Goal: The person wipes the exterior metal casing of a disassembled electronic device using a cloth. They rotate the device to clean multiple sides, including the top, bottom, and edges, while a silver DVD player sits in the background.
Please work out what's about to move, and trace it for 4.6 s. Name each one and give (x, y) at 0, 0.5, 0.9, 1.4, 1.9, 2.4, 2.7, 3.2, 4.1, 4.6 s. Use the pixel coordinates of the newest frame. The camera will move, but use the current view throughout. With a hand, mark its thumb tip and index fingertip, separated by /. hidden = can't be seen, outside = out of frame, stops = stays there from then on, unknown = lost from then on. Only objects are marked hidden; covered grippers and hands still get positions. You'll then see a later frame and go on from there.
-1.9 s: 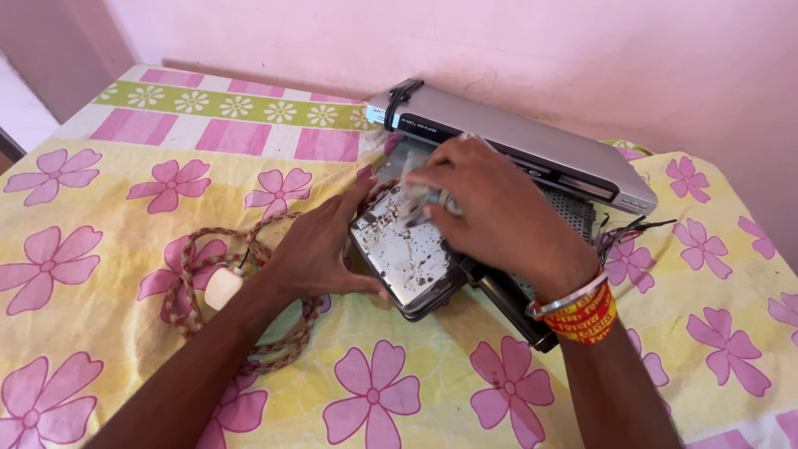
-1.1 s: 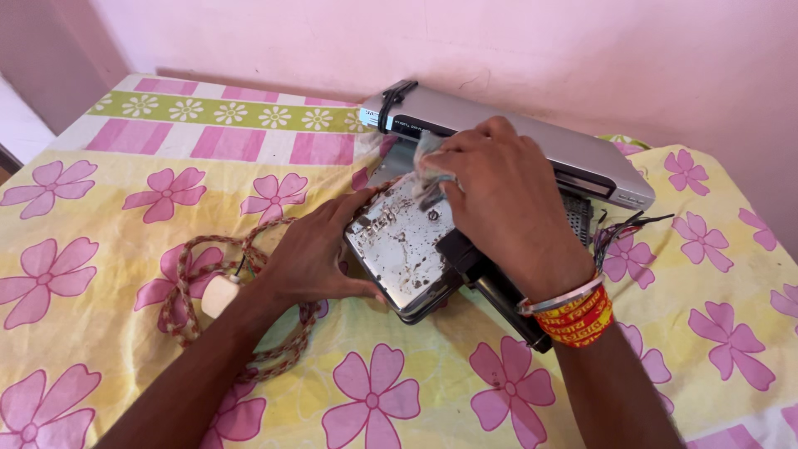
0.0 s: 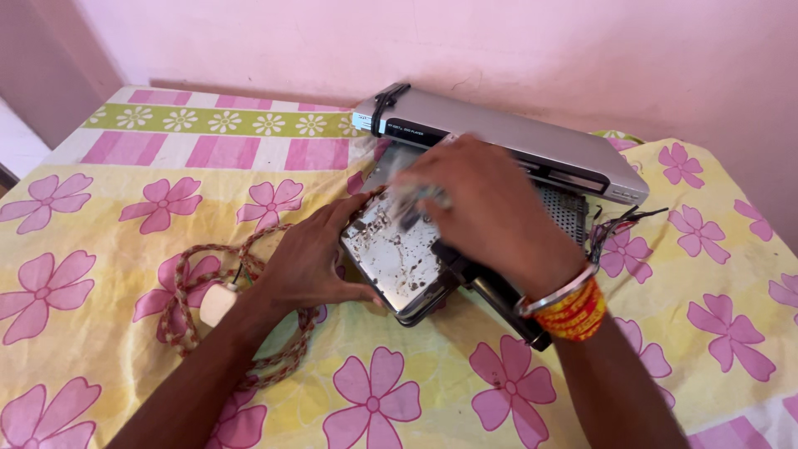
crumpled grey-green cloth: (416, 200) (411, 206) (388, 230) (379, 219) (384, 208) (420, 178) (388, 257) (356, 250) (397, 246) (402, 231)
right hand: (424, 207)/(403, 187) (416, 217)/(394, 199) (406, 246)/(382, 229) (394, 240)/(369, 215) (389, 232)/(380, 200) (420, 207)/(415, 193) (397, 262)/(379, 248) (383, 274)/(352, 235) (417, 253)/(392, 236) (408, 246)/(399, 233)

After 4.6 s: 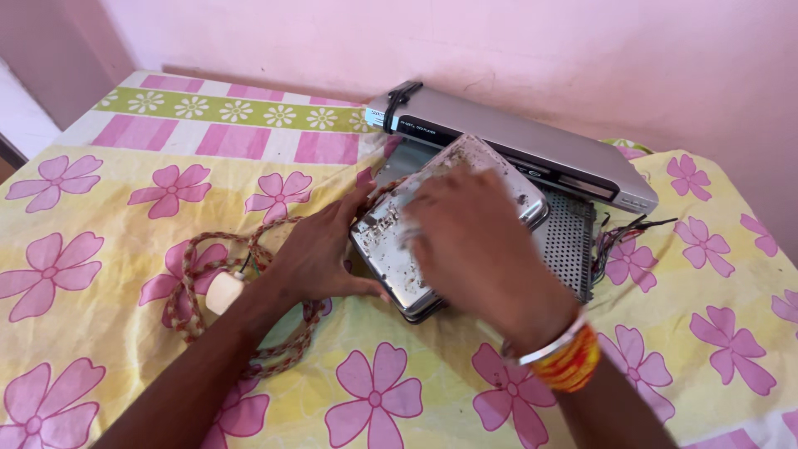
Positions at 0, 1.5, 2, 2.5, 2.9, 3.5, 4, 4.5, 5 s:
crumpled grey-green cloth: (415, 227) (464, 166) (364, 240) (447, 177) (379, 264) (392, 250) (481, 192) (516, 214) (543, 204)
right hand: (421, 242)/(411, 229) (471, 186)/(467, 139) (391, 265)/(364, 232) (470, 198)/(442, 179) (395, 278)/(382, 276) (409, 256)/(384, 249) (487, 206)/(470, 185) (514, 235)/(519, 209) (521, 213)/(544, 192)

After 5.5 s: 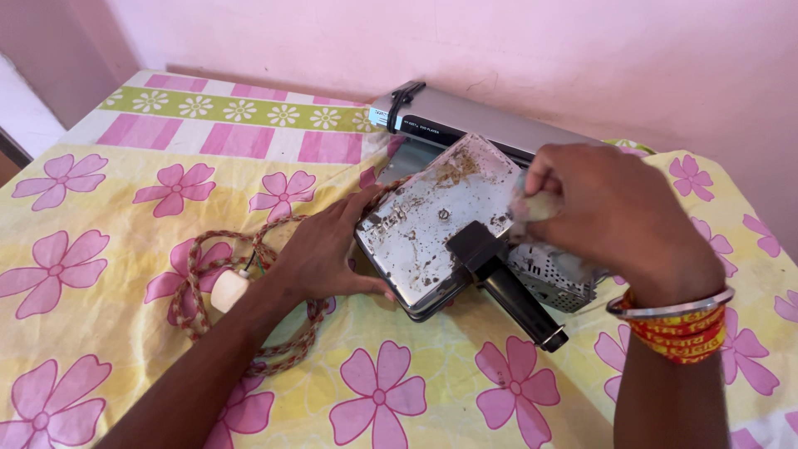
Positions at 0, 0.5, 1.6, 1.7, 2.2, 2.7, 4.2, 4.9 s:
crumpled grey-green cloth: (536, 210) (533, 209) (535, 216) (541, 200) (447, 229) (452, 237) (461, 204) (440, 214)
left hand: (392, 301)/(377, 187) (392, 302)/(378, 188) (391, 302)/(376, 188) (392, 302)/(377, 189) (391, 301)/(376, 187) (381, 287)/(376, 188) (392, 301)/(380, 187) (381, 283)/(375, 187)
right hand: (513, 222)/(546, 202) (518, 238)/(540, 181) (510, 221)/(530, 199) (523, 199)/(534, 174) (456, 253)/(434, 219) (397, 331)/(400, 309) (396, 257)/(376, 208) (378, 278)/(360, 250)

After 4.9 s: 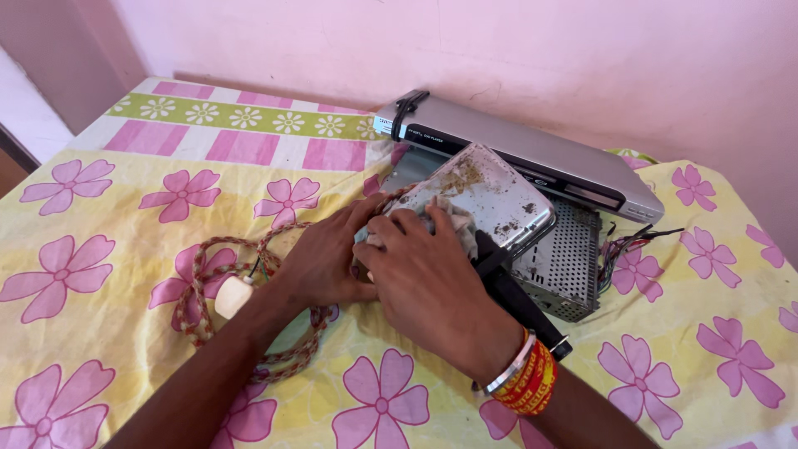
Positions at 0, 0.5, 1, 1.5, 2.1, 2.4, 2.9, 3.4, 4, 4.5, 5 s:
metal sandwich toaster with black handle and braided cord: (455, 236) (455, 236) (455, 235) (458, 236) (455, 235) (455, 233) (455, 231) (445, 194) (417, 187) (410, 193) (410, 191)
crumpled grey-green cloth: (446, 222) (431, 232) (432, 243) (431, 248) (506, 205) (513, 156) (509, 152) (545, 128) (543, 132) (532, 122) (434, 158)
left hand: (386, 290)/(381, 194) (384, 295)/(379, 192) (381, 292)/(379, 195) (386, 297)/(382, 194) (395, 309)/(383, 192) (396, 306)/(383, 194) (391, 300)/(388, 218) (369, 232)/(330, 148) (366, 274)/(333, 170) (379, 256)/(350, 185) (378, 257)/(349, 187)
right hand: (384, 285)/(366, 257) (388, 309)/(378, 302) (401, 321)/(387, 329) (410, 308)/(386, 314) (506, 211)/(481, 205) (495, 166)/(482, 148) (485, 175)/(490, 158) (512, 148)/(516, 107) (533, 157)/(525, 127) (517, 127)/(544, 91) (435, 183)/(429, 140)

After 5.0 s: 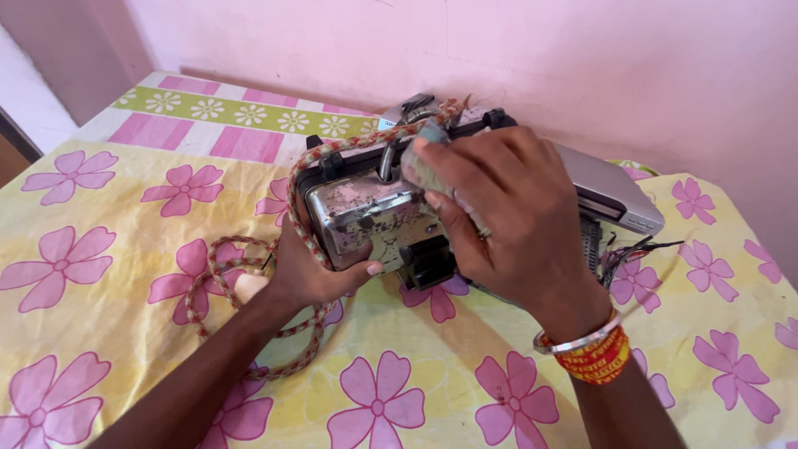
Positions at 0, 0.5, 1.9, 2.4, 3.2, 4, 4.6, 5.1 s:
crumpled grey-green cloth: (436, 168) (447, 171) (450, 184) (449, 185) (501, 164) (490, 167) (490, 177) (360, 219)
left hand: (378, 264)/(351, 193) (384, 268)/(358, 188) (388, 268)/(356, 180) (386, 268)/(353, 181) (393, 277)/(344, 171) (395, 274)/(339, 168) (391, 271)/(336, 167) (378, 270)/(365, 198)
right hand: (436, 193)/(433, 151) (451, 179)/(446, 142) (452, 190)/(449, 160) (451, 198)/(446, 166) (493, 168)/(487, 140) (485, 177)/(479, 152) (483, 175)/(476, 165) (378, 250)/(360, 218)

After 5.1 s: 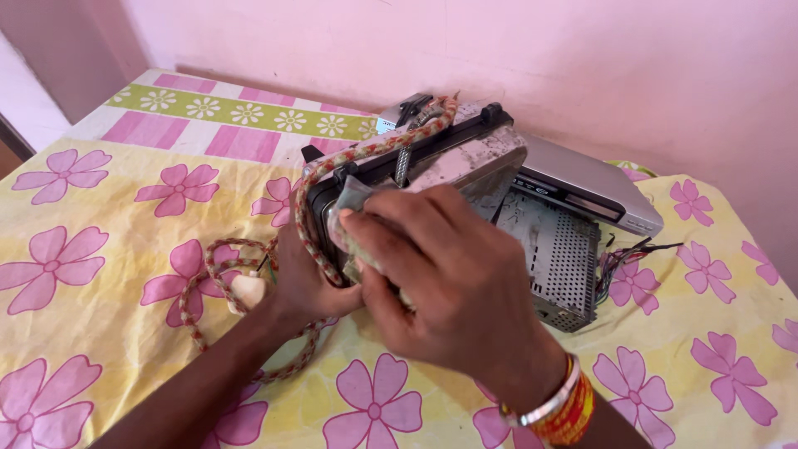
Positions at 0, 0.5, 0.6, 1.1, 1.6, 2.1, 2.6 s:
crumpled grey-green cloth: (359, 224) (507, 160) (479, 179) (483, 176) (406, 222) (515, 164) (391, 231)
left hand: (377, 274)/(363, 202) (388, 275)/(328, 173) (384, 277)/(338, 177) (383, 276)/(328, 175) (383, 278)/(324, 175) (389, 278)/(329, 173) (383, 278)/(330, 178)
right hand: (378, 256)/(360, 224) (503, 160)/(497, 142) (479, 179)/(467, 157) (484, 166)/(470, 145) (401, 233)/(396, 205) (505, 151)/(507, 134) (407, 239)/(398, 217)

